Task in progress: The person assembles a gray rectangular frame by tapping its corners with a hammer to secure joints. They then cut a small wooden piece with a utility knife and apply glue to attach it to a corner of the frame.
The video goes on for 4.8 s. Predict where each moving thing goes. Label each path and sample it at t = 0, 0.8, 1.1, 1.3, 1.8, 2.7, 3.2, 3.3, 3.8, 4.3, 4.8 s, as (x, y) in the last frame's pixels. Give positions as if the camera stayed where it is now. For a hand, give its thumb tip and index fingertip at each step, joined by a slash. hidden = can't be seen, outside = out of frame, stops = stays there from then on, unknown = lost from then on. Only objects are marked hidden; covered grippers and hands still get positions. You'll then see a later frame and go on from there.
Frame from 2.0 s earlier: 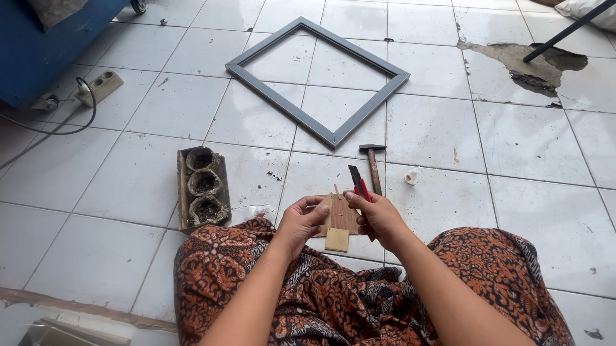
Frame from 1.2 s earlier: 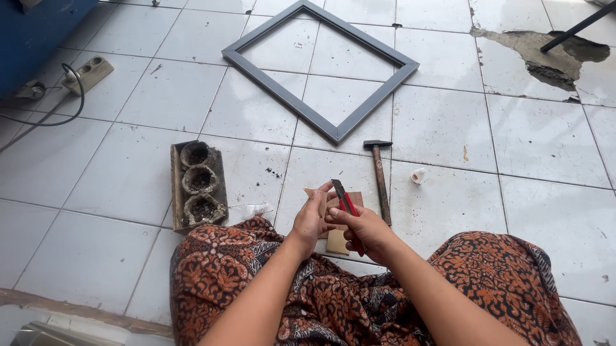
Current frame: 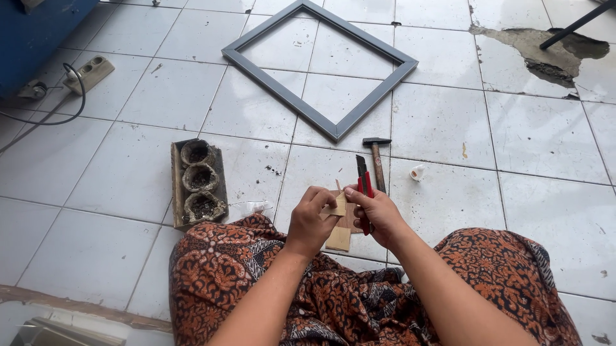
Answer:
red utility knife: (365, 186) (353, 200) (341, 192) (339, 189) (327, 195) (328, 198) (340, 218) (341, 222) (320, 196) (329, 206) (369, 187)
small brown-faced wooden triangle: (338, 205) (319, 211) (317, 201) (316, 197) (318, 194) (320, 197) (322, 198) (322, 200) (315, 197) stops
left hand: (340, 215)/(329, 210) (316, 218)/(310, 208) (315, 215)/(312, 210) (318, 208)/(313, 200) (319, 206)/(316, 204) (317, 205)/(315, 206) (318, 207)/(317, 209) (318, 208)/(317, 209) (314, 206)/(315, 205) (314, 207)/(313, 207) (316, 209)/(311, 202)
right hand: (347, 192)/(348, 191) (344, 210)/(348, 207) (336, 205)/(344, 196) (336, 200)/(340, 201) (327, 203)/(335, 202) (335, 211)/(339, 213) (346, 235)/(351, 234) (347, 235)/(353, 235) (327, 209)/(332, 210) (335, 222)/(341, 223) (367, 201)/(367, 206)

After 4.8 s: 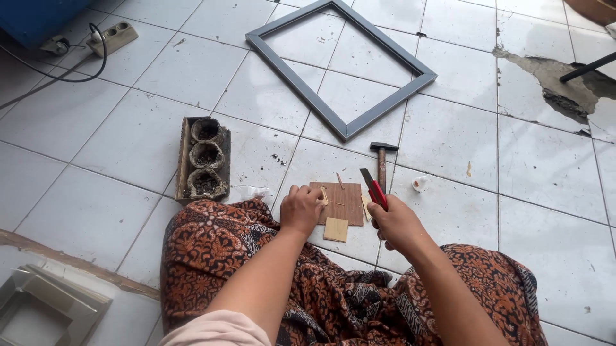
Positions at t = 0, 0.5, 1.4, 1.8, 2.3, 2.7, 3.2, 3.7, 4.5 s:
red utility knife: (376, 192) (362, 187) (376, 183) (378, 185) (385, 191) (359, 206) (345, 211) (346, 214) (366, 189)
small brown-faced wooden triangle: (323, 196) (345, 207) (357, 207) (353, 206) (358, 203) (333, 200) (331, 204) (329, 204) (339, 202)
left hand: (321, 207)/(317, 200) (352, 220)/(346, 211) (356, 215)/(352, 210) (354, 207)/(341, 200) (354, 213)/(354, 206) (327, 206)/(328, 205) (326, 209)/(326, 210) (325, 210)/(326, 211) (341, 201)/(340, 199)
right hand: (373, 206)/(372, 211) (352, 205)/(354, 204) (362, 198)/(367, 200) (358, 196)/(363, 196) (364, 197)/(368, 200) (358, 210)/(360, 219) (346, 217)/(353, 227) (350, 226)/(359, 231) (353, 199)/(353, 203)

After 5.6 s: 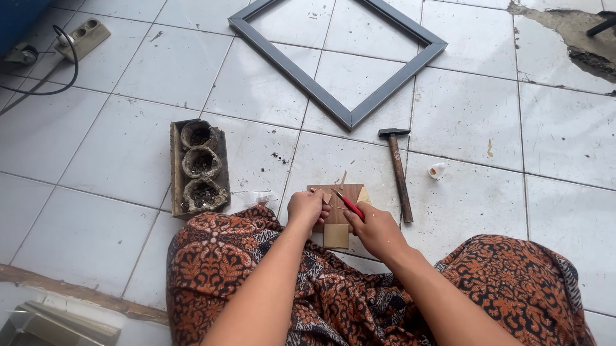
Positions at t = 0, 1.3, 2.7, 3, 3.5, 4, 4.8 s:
red utility knife: (351, 206) (342, 208) (338, 201) (337, 195) (361, 204) (370, 183) (353, 205)
small brown-faced wooden triangle: (324, 197) (325, 189) (324, 194) (324, 192) (326, 190) (345, 190) (324, 195)
left hand: (318, 195)/(325, 203) (316, 192)/(325, 201) (314, 191)/(322, 199) (315, 189)/(322, 196) (318, 189)/(324, 196) (346, 197)/(349, 211) (317, 193)/(314, 203)
right hand: (349, 212)/(352, 218) (346, 217)/(357, 223) (341, 206)/(352, 211) (342, 201)/(352, 204) (359, 208)/(367, 221) (353, 189)/(356, 204) (344, 203)/(361, 223)

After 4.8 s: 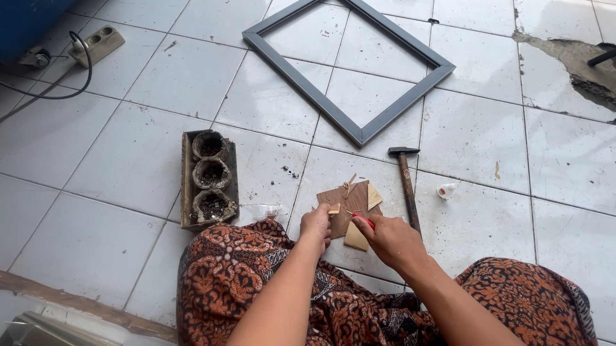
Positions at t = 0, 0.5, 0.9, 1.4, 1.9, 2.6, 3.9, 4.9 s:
red utility knife: (364, 220) (355, 222) (352, 211) (350, 216) (349, 212) (384, 232) hidden hidden
small brown-faced wooden triangle: (334, 209) (333, 209) (332, 210) (332, 209) (331, 211) (356, 148) (342, 157) (343, 160)
small white glue bottle: (447, 191) (447, 191) (447, 191) (447, 191) (447, 191) (447, 191) (377, 151) (376, 150)
left hand: (327, 206)/(324, 216) (327, 207)/(324, 217) (326, 208)/(324, 217) (325, 207)/(324, 217) (325, 208)/(324, 218) (346, 151)/(350, 163) (335, 146)/(338, 128) (337, 149)/(338, 129)
right hand: (356, 217)/(371, 239) (352, 222)/(369, 235) (351, 213)/(368, 226) (347, 218)/(366, 230) (346, 212)/(367, 222) (398, 199)/(410, 202) (365, 150)/(373, 154) (365, 146)/(377, 156)

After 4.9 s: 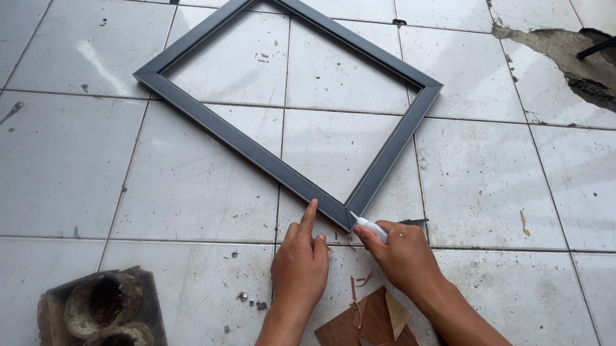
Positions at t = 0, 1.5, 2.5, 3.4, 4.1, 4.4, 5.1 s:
small brown-faced wooden triangle: (328, 250) (328, 249) (297, 233) (317, 219) (338, 223) (342, 226) (350, 215)
small white glue bottle: (371, 228) (371, 227) (363, 233) (360, 232) (459, 218) (453, 220) (453, 220)
left hand: (316, 235)/(311, 201) (316, 235)/(311, 200) (305, 226)/(295, 200) (308, 217)/(304, 214) (322, 222)/(322, 222) (326, 225)/(326, 225) (314, 224)/(303, 205)
right hand: (356, 228)/(371, 232) (357, 229)/(371, 234) (348, 233)/(363, 242) (347, 232)/(365, 252) (450, 227)/(472, 216) (348, 252)/(374, 215) (351, 230)/(374, 196)

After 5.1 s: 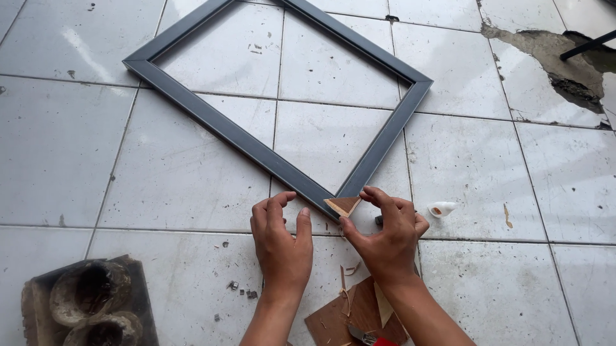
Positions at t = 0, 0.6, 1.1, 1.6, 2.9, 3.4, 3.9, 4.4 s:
small brown-faced wooden triangle: (343, 205) (342, 205) (341, 207) (339, 208) (338, 209) (338, 210) (334, 209) (332, 214)
left hand: (307, 213)/(296, 195) (320, 246)/(328, 199) (323, 250)/(331, 206) (328, 255)/(329, 207) (329, 255)/(326, 208) (329, 255)/(326, 209) (330, 245)/(326, 202) (295, 206)/(280, 199)
right hand: (343, 220)/(366, 186) (340, 220)/(360, 185) (339, 219)/(347, 204) (346, 236)/(344, 204) (341, 241)/(342, 207) (342, 240)/(343, 207) (337, 203)/(345, 201) (308, 172)/(317, 180)

